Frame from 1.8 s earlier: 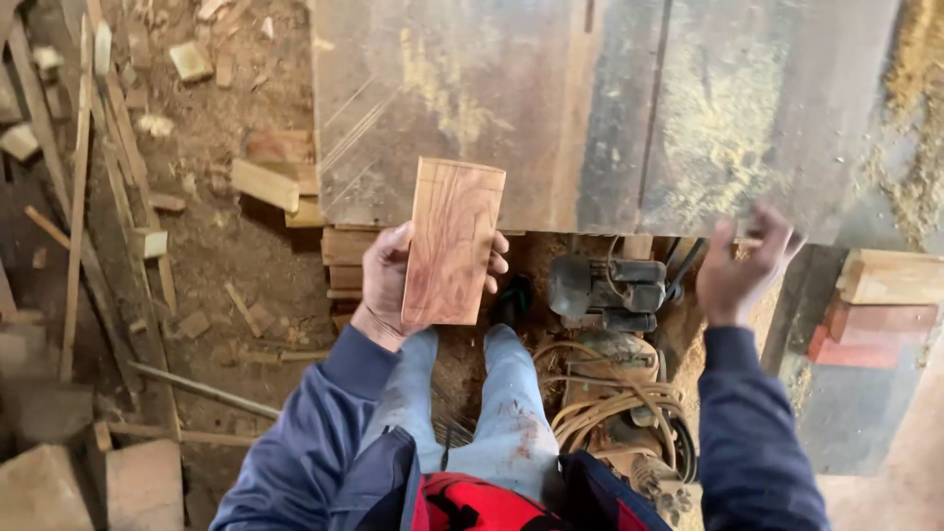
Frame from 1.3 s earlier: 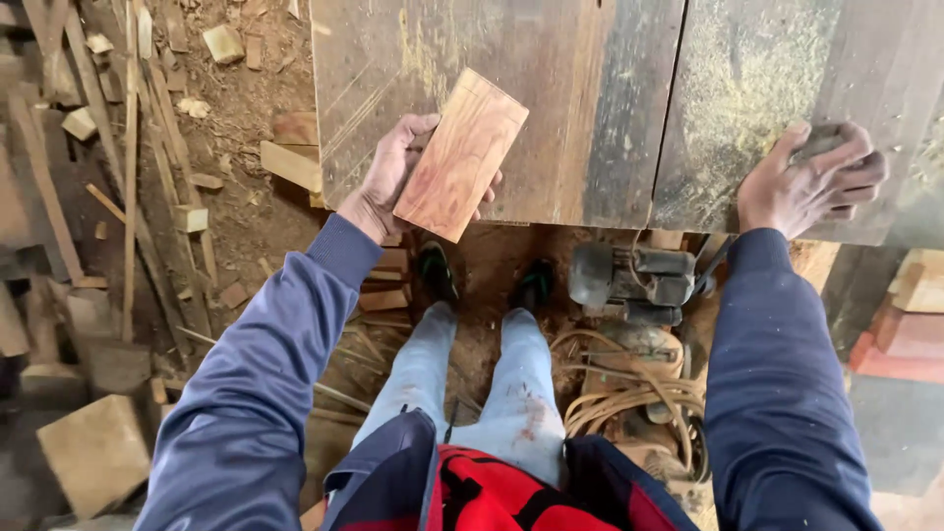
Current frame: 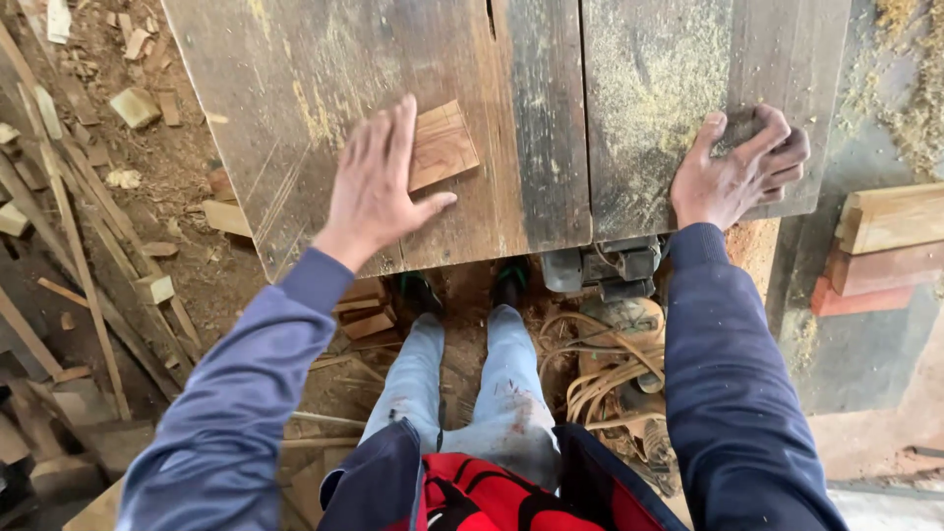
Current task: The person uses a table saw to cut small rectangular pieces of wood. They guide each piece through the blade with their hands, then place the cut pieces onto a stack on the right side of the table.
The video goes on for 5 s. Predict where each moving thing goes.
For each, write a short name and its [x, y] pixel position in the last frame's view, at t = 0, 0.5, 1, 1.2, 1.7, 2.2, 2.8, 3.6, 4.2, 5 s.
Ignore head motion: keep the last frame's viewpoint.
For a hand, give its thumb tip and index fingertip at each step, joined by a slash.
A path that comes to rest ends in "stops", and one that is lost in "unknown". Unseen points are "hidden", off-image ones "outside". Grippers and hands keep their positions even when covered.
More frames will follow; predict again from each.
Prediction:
reddish-brown wooden block: [416, 152] [429, 70] [431, 35] [429, 29] [428, 20] [425, 16] [427, 5] outside outside outside
left hand: [456, 199]/[405, 101] [460, 104]/[435, 24] [467, 82]/outside [465, 75]/outside [456, 61]/outside [464, 69]/outside [450, 47]/outside [452, 39]/outside [460, 33]/outside [459, 3]/outside

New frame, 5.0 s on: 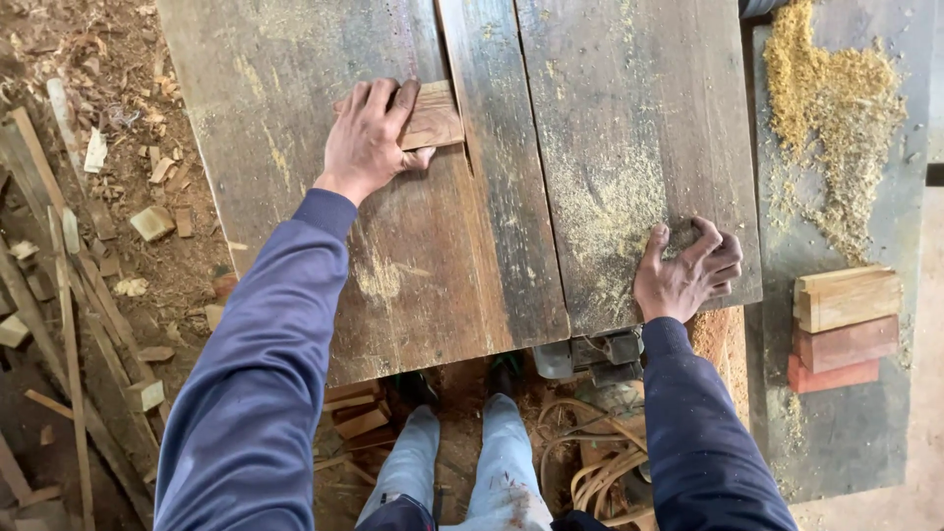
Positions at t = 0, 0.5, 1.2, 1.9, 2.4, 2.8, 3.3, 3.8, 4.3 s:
reddish-brown wooden block: [403, 119] [399, 98] [371, 257] [423, 202] [421, 178] [418, 173] [417, 167] [415, 163] [415, 159]
left hand: [440, 153]/[408, 86] [437, 134]/[402, 60] [378, 294]/[381, 224] [452, 237]/[420, 168] [450, 210]/[418, 145] [449, 205]/[416, 138] [446, 199]/[415, 132] [444, 197]/[413, 127] [447, 190]/[413, 126]

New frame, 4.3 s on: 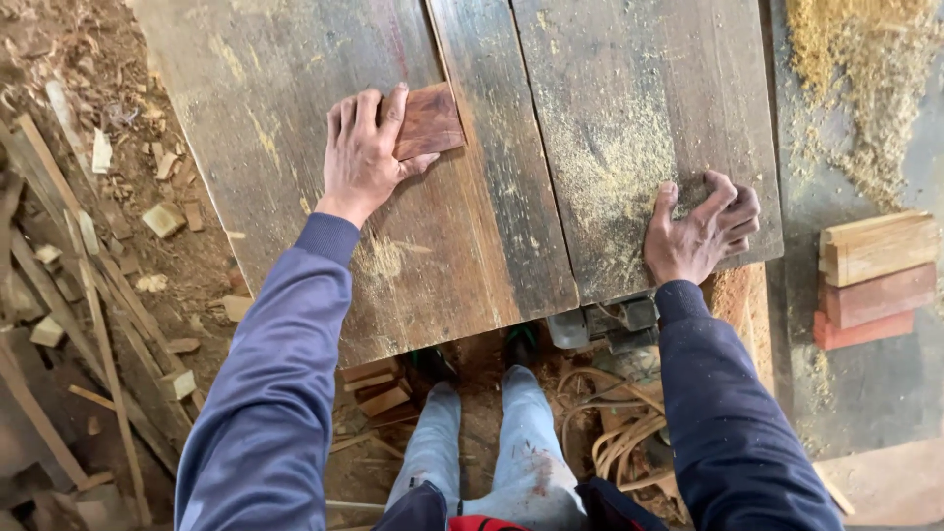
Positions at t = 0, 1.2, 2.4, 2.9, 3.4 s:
reddish-brown wooden block: [403, 127] [403, 104] [396, 85] [393, 72] [379, 236]
left hand: [438, 157]/[398, 91] [435, 143]/[398, 67] [427, 127]/[390, 48] [424, 113]/[385, 38] [395, 256]/[341, 209]
right hand: [671, 185]/[708, 183] [676, 189]/[711, 184] [677, 192]/[712, 183] [676, 190]/[713, 184] [674, 204]/[737, 194]

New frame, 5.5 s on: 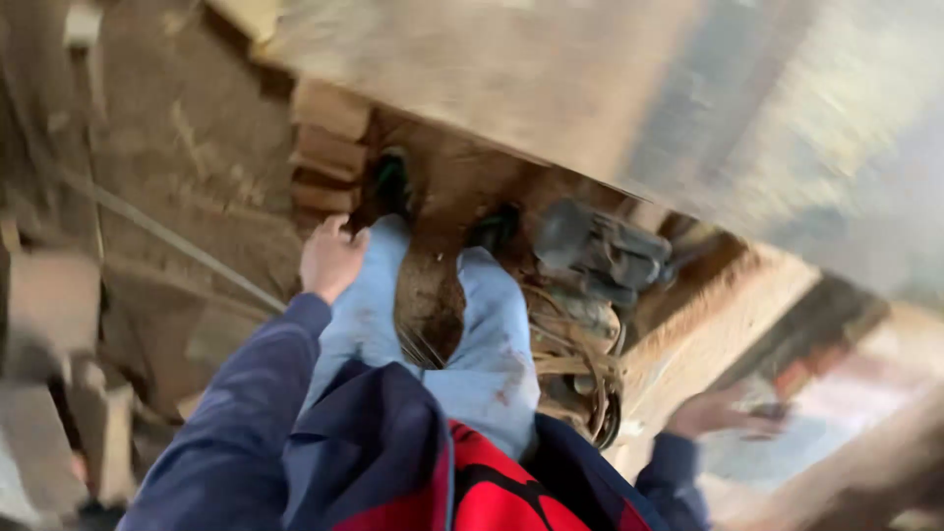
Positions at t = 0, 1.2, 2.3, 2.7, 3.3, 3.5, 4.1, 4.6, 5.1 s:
yellowish-tan wooden block: [330, 109] [279, 66] outside [563, 39] outside outside outside outside outside
left hand: [365, 229]/[348, 216] [310, 66]/[280, 50] [598, 47]/outside outside/[627, 57] outside [628, 18]/outside outside outside outside
right hand: [748, 385]/[778, 405] [555, 155]/[610, 132] [882, 172]/outside [892, 174]/outside [895, 162]/outside [896, 164]/outside [898, 166]/outside [899, 162]/outside [905, 159]/outside

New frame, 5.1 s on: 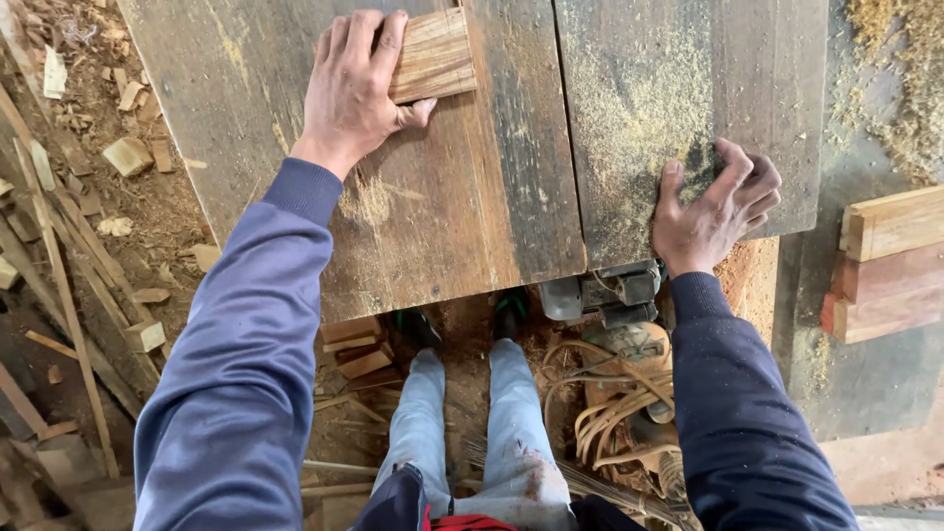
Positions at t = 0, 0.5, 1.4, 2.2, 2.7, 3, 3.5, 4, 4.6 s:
yellowish-tan wooden block: [406, 60] [403, 59] [402, 47] [400, 30] [400, 23] [386, 20] [383, 13] [389, 0] outside
left hand: [432, 103]/[395, 19] [430, 98]/[391, 14] [426, 87]/[393, 7] [430, 73]/outside [428, 67]/outside [423, 67]/outside [419, 52]/outside [417, 41]/outside [419, 20]/outside

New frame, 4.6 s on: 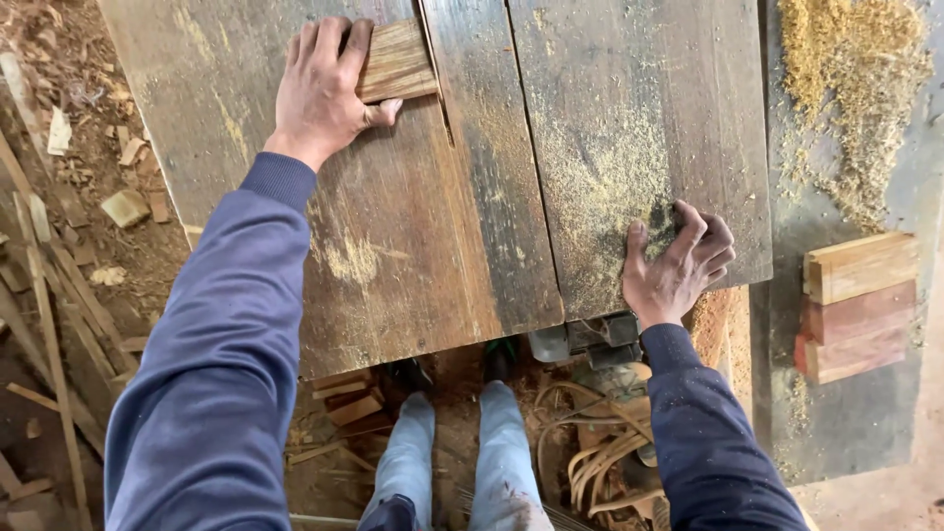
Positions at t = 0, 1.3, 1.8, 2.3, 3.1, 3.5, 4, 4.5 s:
yellowish-tan wooden block: [372, 66] [390, 178] [391, 146] [387, 138] [381, 124] [381, 121] [382, 115] [374, 103]
left hand: [401, 99]/[362, 23] [418, 219]/[376, 143] [418, 188]/[371, 116] [416, 179]/[370, 107] [417, 158]/[367, 94] [415, 152]/[365, 89] [415, 148]/[363, 84] [410, 141]/[358, 73]

